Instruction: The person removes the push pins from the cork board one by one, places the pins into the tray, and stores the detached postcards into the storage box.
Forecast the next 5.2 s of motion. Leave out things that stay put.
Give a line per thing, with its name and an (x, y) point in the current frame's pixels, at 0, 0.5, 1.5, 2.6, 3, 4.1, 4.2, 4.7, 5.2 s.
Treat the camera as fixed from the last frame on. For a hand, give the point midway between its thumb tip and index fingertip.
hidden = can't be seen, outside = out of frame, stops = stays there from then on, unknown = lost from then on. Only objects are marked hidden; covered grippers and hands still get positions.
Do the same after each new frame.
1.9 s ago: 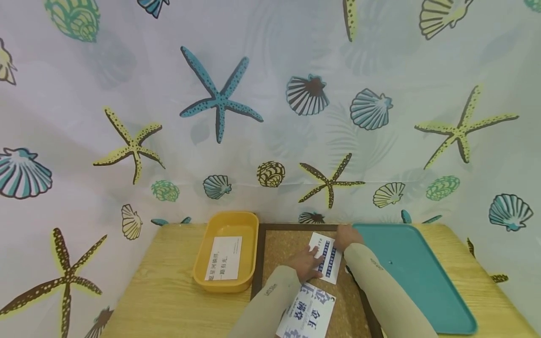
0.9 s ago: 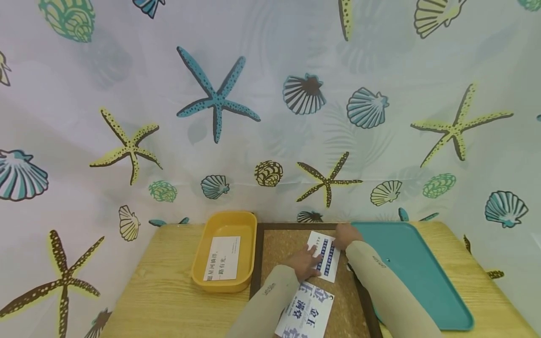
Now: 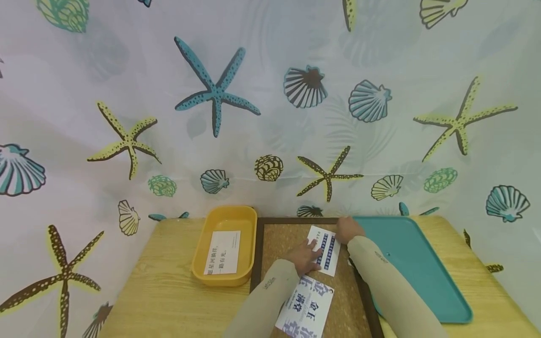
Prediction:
small pale pink push pin: hidden hidden (352, 228) (372, 246) (374, 253) (377, 255) (377, 254) stops
right hand: (339, 230) (341, 232) (350, 228) (372, 245) (375, 250) (377, 252) (377, 252) (379, 251) (383, 247)

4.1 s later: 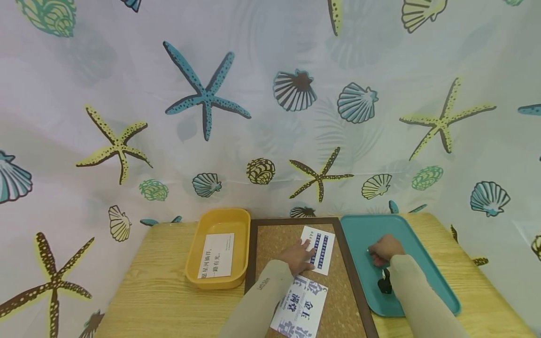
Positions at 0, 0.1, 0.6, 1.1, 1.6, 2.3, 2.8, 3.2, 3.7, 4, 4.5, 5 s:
right hand: (369, 250) (369, 249) (370, 249) (375, 245) (367, 237) (357, 232) (347, 233) (342, 234) (338, 236) stops

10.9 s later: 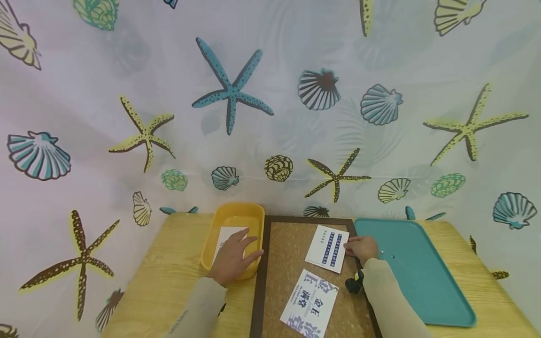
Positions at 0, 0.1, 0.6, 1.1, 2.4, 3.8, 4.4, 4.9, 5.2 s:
left hand: (262, 241) (259, 243) (248, 251) (243, 259) (240, 269) stops
right hand: (345, 241) (345, 241) (345, 241) (345, 241) (345, 241) (345, 241) (344, 238) (341, 233) (340, 231)

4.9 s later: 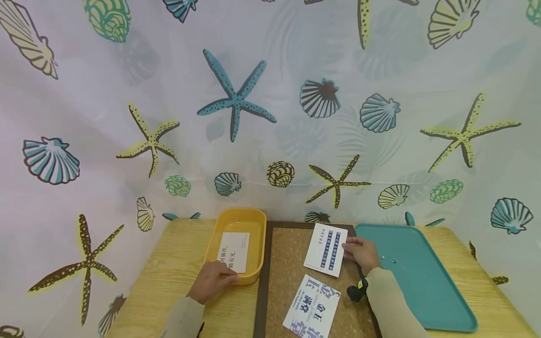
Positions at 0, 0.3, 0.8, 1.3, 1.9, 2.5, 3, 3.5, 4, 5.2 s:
white postcard with two blue text stripes: (325, 250) (323, 246) (316, 242) (308, 239) (296, 238) (282, 236) (275, 233) (264, 236) (257, 235) (243, 243)
right hand: (342, 238) (341, 236) (333, 231) (326, 228) (314, 227) (302, 225) (294, 222) (283, 225) (276, 223) (262, 228)

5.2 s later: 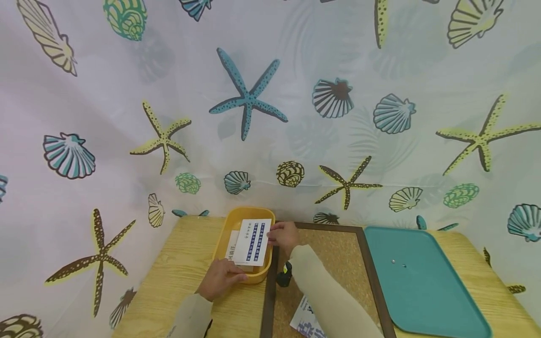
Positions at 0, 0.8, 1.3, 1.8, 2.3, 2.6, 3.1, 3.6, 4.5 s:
white postcard with two blue text stripes: (252, 242) (248, 248) (249, 249) (249, 250) (248, 251) (249, 251) (243, 253) stops
right hand: (270, 228) (264, 233) stops

